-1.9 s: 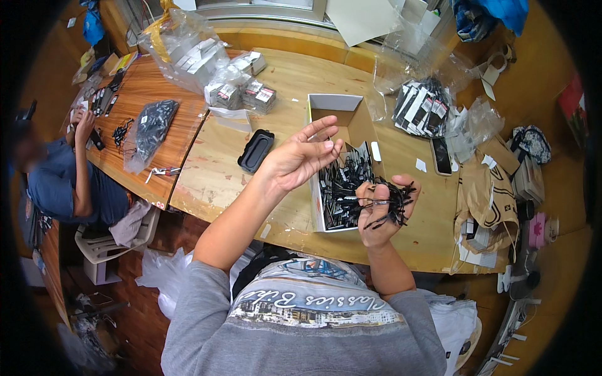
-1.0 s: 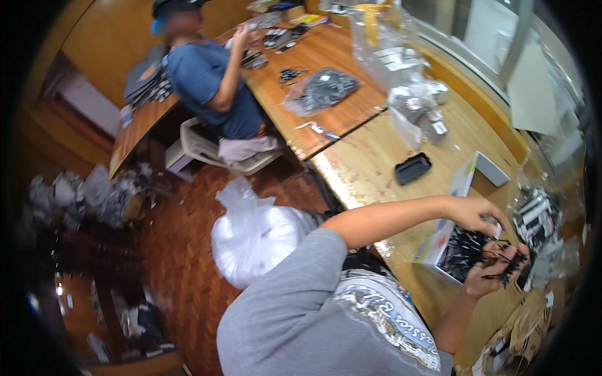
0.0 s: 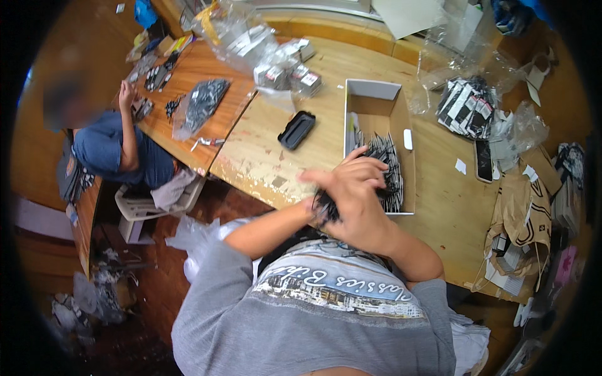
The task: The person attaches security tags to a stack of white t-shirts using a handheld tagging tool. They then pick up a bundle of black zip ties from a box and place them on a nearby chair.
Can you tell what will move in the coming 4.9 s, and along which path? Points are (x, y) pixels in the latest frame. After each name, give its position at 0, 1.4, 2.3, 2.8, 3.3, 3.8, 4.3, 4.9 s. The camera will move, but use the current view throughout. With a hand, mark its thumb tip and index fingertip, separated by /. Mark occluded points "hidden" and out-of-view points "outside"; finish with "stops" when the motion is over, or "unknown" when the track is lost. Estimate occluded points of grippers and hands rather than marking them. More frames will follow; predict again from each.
white cardboard box of tags: (378, 146) (383, 73) (362, 50) stops
black plastic case: (296, 130) (296, 130) (313, 140) (436, 190) (578, 251) hidden hidden hidden
left hand: (379, 186)/(372, 187) (241, 99)/(291, 83) (254, 143)/(257, 142) (291, 151)/(293, 150) (392, 247)/(409, 228) (293, 186)/(293, 169) (325, 214)/(330, 211) (293, 236)/(300, 236)
right hand: (318, 208)/(306, 176) (387, 89)/(398, 72) (324, 154)/(320, 147) (426, 202)/(434, 201) unknown

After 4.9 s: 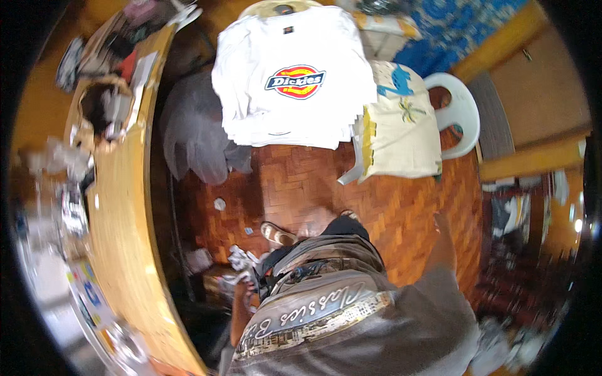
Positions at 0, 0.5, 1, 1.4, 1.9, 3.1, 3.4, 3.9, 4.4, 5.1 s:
white plastic chair: (451, 115) (451, 115) (449, 120) (449, 161) (437, 211) (435, 200) (407, 191) (339, 169) (335, 166) (329, 167)
cream dinosaur-print cushion: (400, 120) (400, 120) (400, 120) (396, 150) (387, 165) (359, 195) (326, 200) (268, 193) (259, 195) (262, 192)
left hand: (247, 281)/(246, 274) (322, 308)/(316, 303) (333, 326)/(328, 323) (315, 276)/(313, 272) (336, 191)/(338, 196) (330, 227)/(335, 222) (306, 236)/(311, 230) (266, 239)/(272, 231) (300, 291)/(299, 290) (189, 358)/(182, 361)
right hand: (438, 217)/(440, 213) (476, 137)/(476, 136) (471, 141)/(470, 142) (457, 188)/(457, 186) (463, 229)/(459, 228) (457, 164)/(459, 158) (423, 146)/(423, 138) (343, 115)/(342, 110) (325, 109)/(319, 90) (339, 130)/(338, 118)

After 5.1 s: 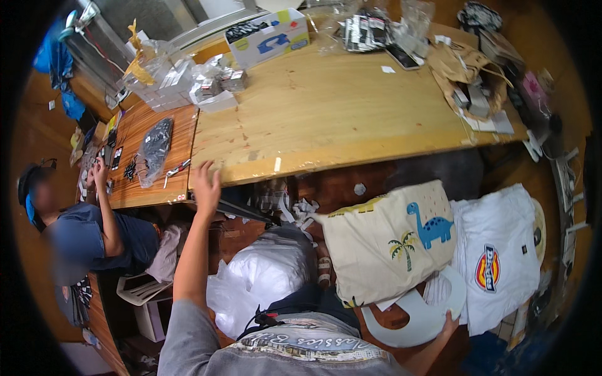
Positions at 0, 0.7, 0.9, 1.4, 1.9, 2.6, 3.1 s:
white plastic chair: (414, 305) (422, 308) (422, 308) (422, 308) (420, 307) (397, 309) (390, 282)
cream dinosaur-print cushion: (388, 243) (398, 230) (393, 234) (396, 243) (405, 242) (398, 239) (392, 221)
left hand: (217, 172)/(211, 162) (237, 155)/(229, 144) (238, 156)/(230, 145) (239, 152)/(230, 141) (244, 152)/(235, 140) (238, 158)/(234, 145) (237, 158)/(234, 146)
right hand: (447, 312)/(455, 308) (345, 249)/(345, 244) (358, 266)/(358, 267) (345, 288)/(345, 286) (446, 312)/(459, 314) (421, 320)/(421, 321) (410, 288)/(415, 288)

